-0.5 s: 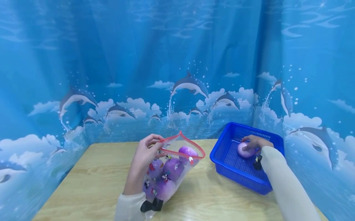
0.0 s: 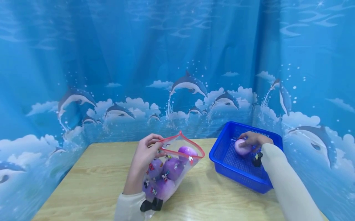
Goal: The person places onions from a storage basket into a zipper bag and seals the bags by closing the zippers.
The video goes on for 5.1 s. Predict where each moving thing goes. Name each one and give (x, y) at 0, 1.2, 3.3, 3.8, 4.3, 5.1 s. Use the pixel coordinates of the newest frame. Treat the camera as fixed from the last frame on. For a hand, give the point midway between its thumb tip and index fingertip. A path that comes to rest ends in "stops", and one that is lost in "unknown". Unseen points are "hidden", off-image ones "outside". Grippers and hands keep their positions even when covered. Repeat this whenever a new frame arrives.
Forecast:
purple onion: (242, 147) (226, 138) (198, 136) (192, 137) (186, 139) (175, 144)
right hand: (239, 143) (222, 134) (195, 132) (188, 135) (181, 138) (176, 138)

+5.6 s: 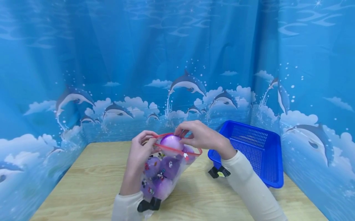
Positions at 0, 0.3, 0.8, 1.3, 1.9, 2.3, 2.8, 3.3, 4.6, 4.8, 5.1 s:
purple onion: (171, 146) (171, 146) (169, 151) (165, 152) (176, 144) (179, 142) (180, 140) (184, 141) (186, 144) (185, 146) (184, 148)
clear bag with red zipper holding onions: (165, 169) (165, 168) (168, 170) (170, 168) (176, 163) (178, 161) (178, 160) (174, 158) stops
left hand: (156, 137) (155, 136) (155, 137) (150, 132) (148, 138) (154, 146) (153, 142) (142, 137) stops
right hand: (177, 139) (183, 132) (180, 142) (185, 138) (195, 132) (198, 131) (198, 130) (203, 128) (203, 128) (200, 130) (197, 131)

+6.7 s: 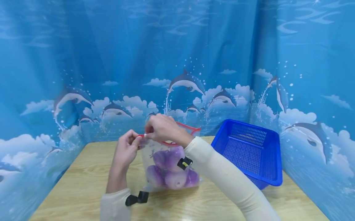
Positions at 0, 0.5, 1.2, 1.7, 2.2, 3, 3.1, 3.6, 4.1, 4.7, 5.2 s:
purple onion: hidden (180, 147) (180, 146) (177, 145) (175, 143) (171, 141) (170, 141) (172, 142) (175, 143) hidden hidden
clear bag with red zipper holding onions: (171, 160) (170, 159) (170, 160) (168, 159) (166, 159) (162, 157) (161, 157) (164, 158) (165, 158) (166, 158) (167, 157)
left hand: (140, 138) (142, 135) (140, 137) (136, 137) (132, 137) (124, 137) (124, 136) (131, 135) (151, 153) (154, 154) (155, 152)
right hand: (145, 138) (150, 136) (156, 137) (163, 137) (171, 136) (187, 133) (189, 132) (192, 132) (195, 131) (188, 145) (185, 150)

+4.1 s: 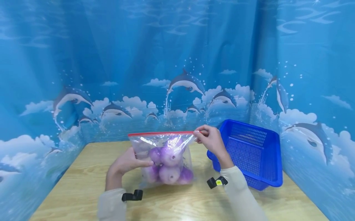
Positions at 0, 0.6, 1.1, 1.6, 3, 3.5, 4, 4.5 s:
right hand: (194, 132) (188, 145) (185, 150) (181, 146) (177, 150) stops

